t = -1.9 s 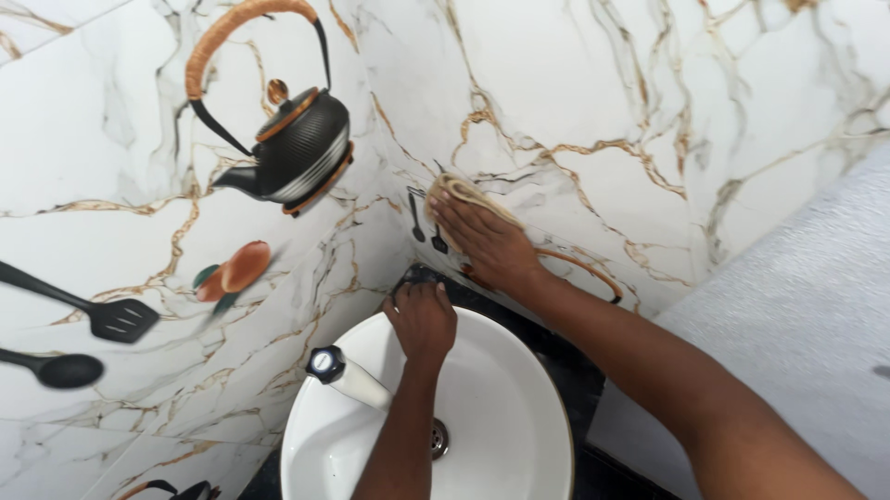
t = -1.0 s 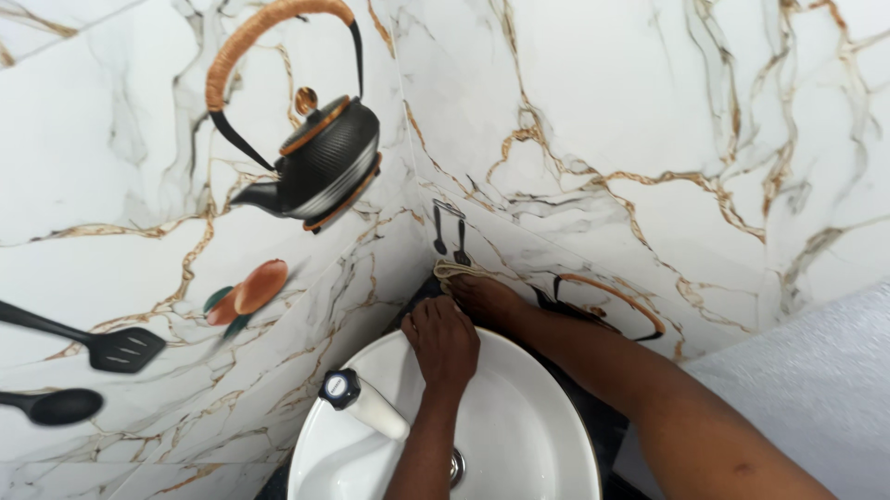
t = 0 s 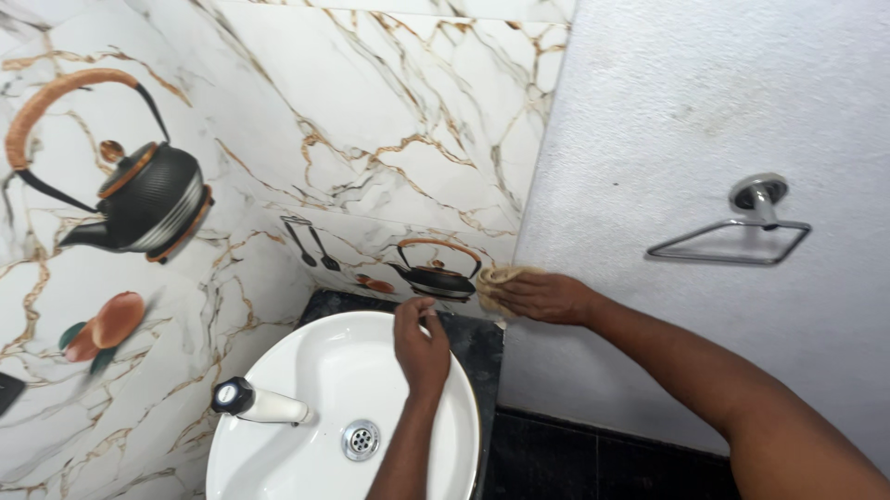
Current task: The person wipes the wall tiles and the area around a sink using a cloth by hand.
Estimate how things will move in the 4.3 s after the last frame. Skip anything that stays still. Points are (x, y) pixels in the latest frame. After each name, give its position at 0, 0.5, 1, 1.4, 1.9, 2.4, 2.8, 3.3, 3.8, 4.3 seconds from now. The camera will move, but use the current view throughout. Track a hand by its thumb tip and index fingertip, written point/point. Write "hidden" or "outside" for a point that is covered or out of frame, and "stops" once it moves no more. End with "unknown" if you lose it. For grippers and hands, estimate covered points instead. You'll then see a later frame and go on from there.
tan cleaning cloth: (501, 285) (508, 277) (492, 290) (500, 247) (390, 238) (460, 241) (353, 224) (359, 225) (314, 219) (331, 266)
left hand: (430, 314)/(430, 303) (492, 288)/(499, 283) (471, 291)/(473, 279) (520, 256)/(504, 235) (428, 225)/(385, 233) (463, 240)/(419, 234) (338, 217)/(311, 227) (365, 224)/(331, 228) (304, 215)/(290, 231) (329, 259)/(337, 262)
right hand: (524, 300)/(497, 293) (550, 249)/(512, 253) (520, 264)/(524, 249) (526, 181)/(523, 170) (527, 176)/(523, 172) (512, 180)/(513, 161) (514, 186)/(514, 162) (504, 204)/(492, 174) stops

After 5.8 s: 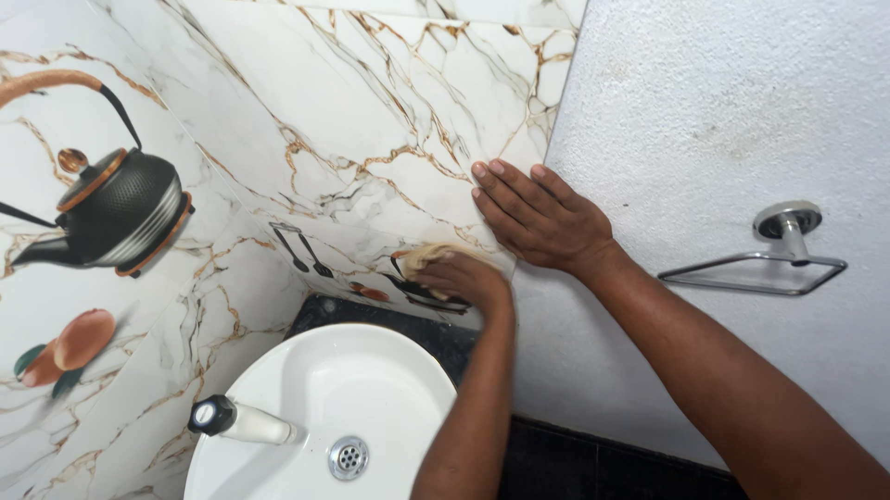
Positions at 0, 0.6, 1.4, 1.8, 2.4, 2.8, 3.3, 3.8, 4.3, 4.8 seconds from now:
tan cleaning cloth: (442, 260) (418, 246) (302, 250) (312, 280) (289, 198) (320, 262) (363, 286) (454, 256) (417, 179) (452, 160)
left hand: (445, 253)/(414, 270) (439, 246)/(399, 257) (297, 249)/(298, 265) (308, 274)/(330, 281) (293, 197)/(272, 207) (313, 258)/(307, 271) (358, 283)/(366, 298) (485, 259)/(445, 258) (465, 190)/(409, 166) (510, 180)/(462, 138)
right hand: (484, 223)/(477, 194) (484, 221)/(473, 192) (480, 242)/(452, 209) (479, 244)/(450, 210) (477, 241)/(453, 209) (478, 241)/(452, 209) (477, 242)/(452, 211) (478, 243)/(456, 211) (509, 212)/(489, 188) (519, 204)/(512, 179)

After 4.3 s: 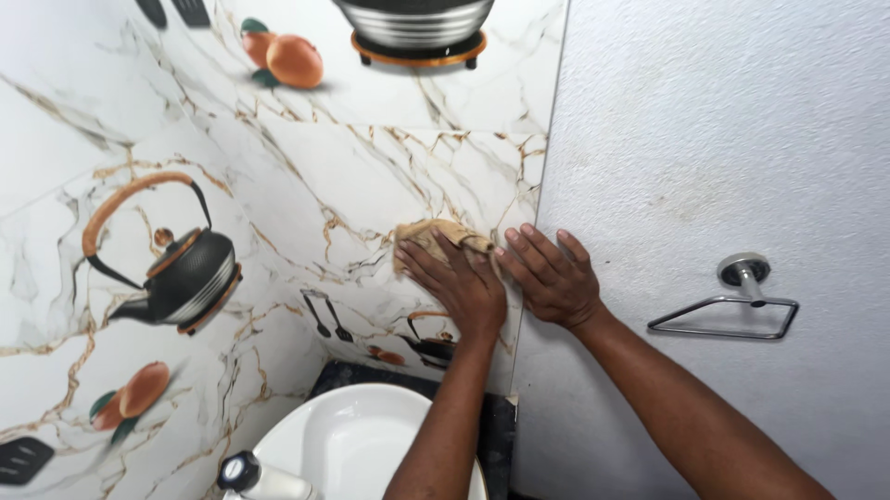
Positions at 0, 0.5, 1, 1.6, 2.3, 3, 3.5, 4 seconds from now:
tan cleaning cloth: (439, 240) (469, 226) (465, 115) outside outside (256, 37) (161, 90) (168, 135)
left hand: (478, 250)/(434, 230) (515, 243)/(477, 210) (514, 141)/(474, 92) outside (403, 28)/outside (197, 102)/(152, 87) outside outside
right hand: (515, 270)/(498, 249) (523, 263)/(517, 242) (556, 120)/(549, 80) (568, 71)/(546, 27) (546, 83)/(542, 48) (291, 131)/(236, 45) (206, 142)/(151, 102) (180, 121)/(162, 110)

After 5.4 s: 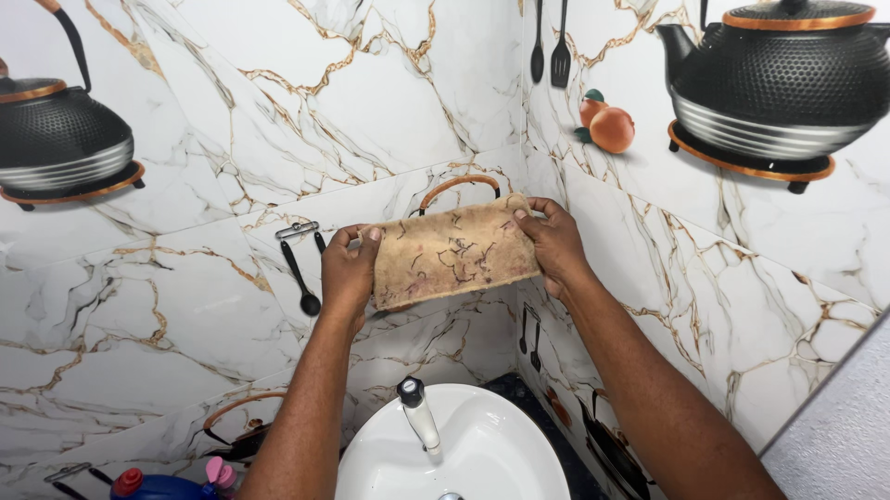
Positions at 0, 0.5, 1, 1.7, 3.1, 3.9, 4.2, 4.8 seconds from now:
tan cleaning cloth: (453, 253) (486, 275) (460, 289) (460, 328) (459, 288) (421, 182) (386, 158) (340, 178)
left hand: (376, 230)/(374, 231) (473, 271)/(462, 229) (418, 262)/(437, 266) (451, 275)/(462, 268) (430, 261)/(459, 275) (283, 211)/(260, 169) (279, 220)/(262, 180) (273, 222)/(255, 184)
right hand: (517, 211)/(518, 203) (493, 226)/(481, 211) (485, 246)/(490, 238) (460, 284)/(456, 236) (444, 315)/(461, 273) (402, 194)/(431, 149) (368, 178)/(399, 116) (328, 217)/(331, 153)

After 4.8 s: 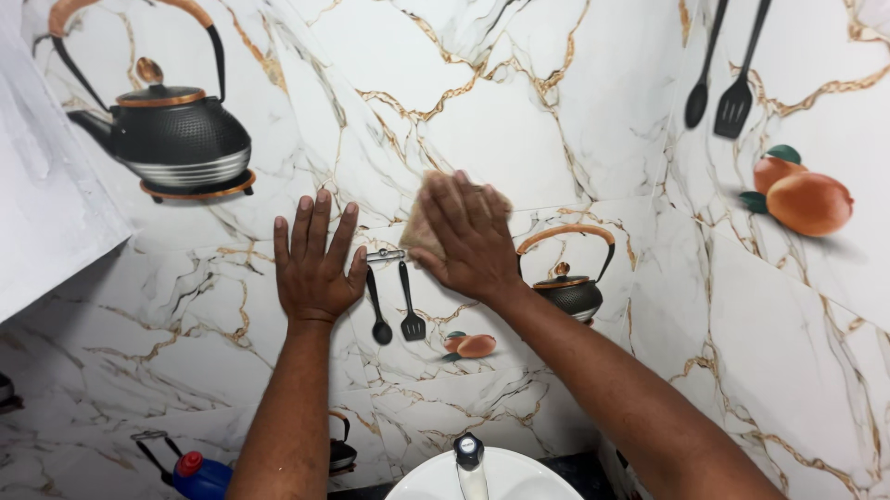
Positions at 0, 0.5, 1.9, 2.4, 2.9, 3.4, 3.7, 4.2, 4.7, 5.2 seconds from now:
tan cleaning cloth: (438, 212) (605, 116) (98, 62) outside (338, 4) outside (127, 20) (27, 43) outside outside
left hand: (361, 246)/(353, 205) (359, 244)/(351, 203) (213, 240)/(164, 202) (203, 226)/(170, 190) (225, 213)/(192, 168) (230, 217)/(201, 170) (228, 221)/(200, 175) (225, 222)/(195, 179) (231, 214)/(205, 171) (318, 181)/(298, 132)
right hand: (417, 251)/(434, 186) (579, 124)/(641, 78) (73, 116)/(39, 14) (315, 20)/outside (322, 32)/outside (29, 171)/outside (163, 52)/outside (21, 103)/outside outside (295, 44)/outside

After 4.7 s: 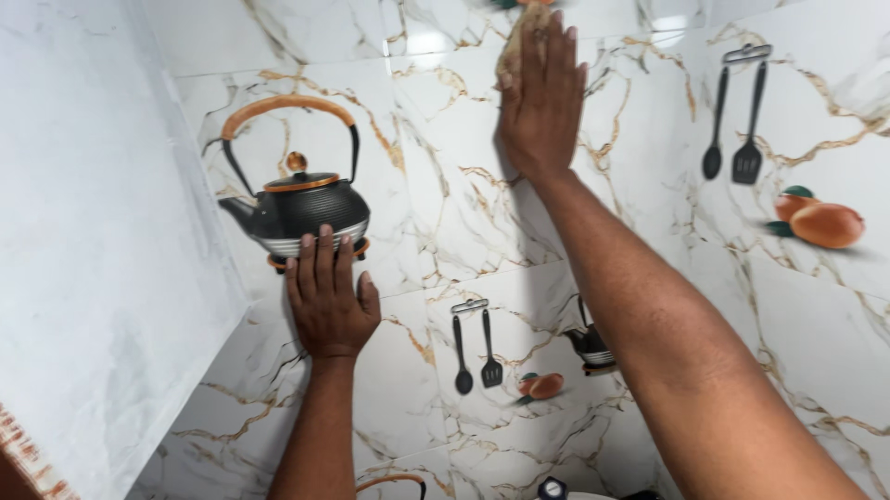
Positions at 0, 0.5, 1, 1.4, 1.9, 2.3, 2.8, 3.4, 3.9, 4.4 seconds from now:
tan cleaning cloth: (526, 49) (422, 89) (685, 41) (556, 140) (683, 58) (665, 169) (585, 213) (651, 117) (443, 238) (397, 108)
left hand: (364, 272)/(345, 237) (436, 239)/(424, 200) (473, 226)/(462, 180) (470, 226)/(458, 180) (468, 224)/(457, 179) (469, 227)/(456, 186) (466, 229)/(452, 187) (466, 236)/(454, 193) (431, 244)/(429, 205) (335, 277)/(339, 235)
right hand: (511, 74)/(532, 24) (421, 134)/(413, 86) (667, 71)/(693, 20) (544, 179)/(550, 134) (663, 86)/(695, 39) (642, 195)/(670, 154) (566, 241)/(584, 201) (626, 141)/(654, 102) (445, 266)/(438, 228) (401, 148)/(390, 96)

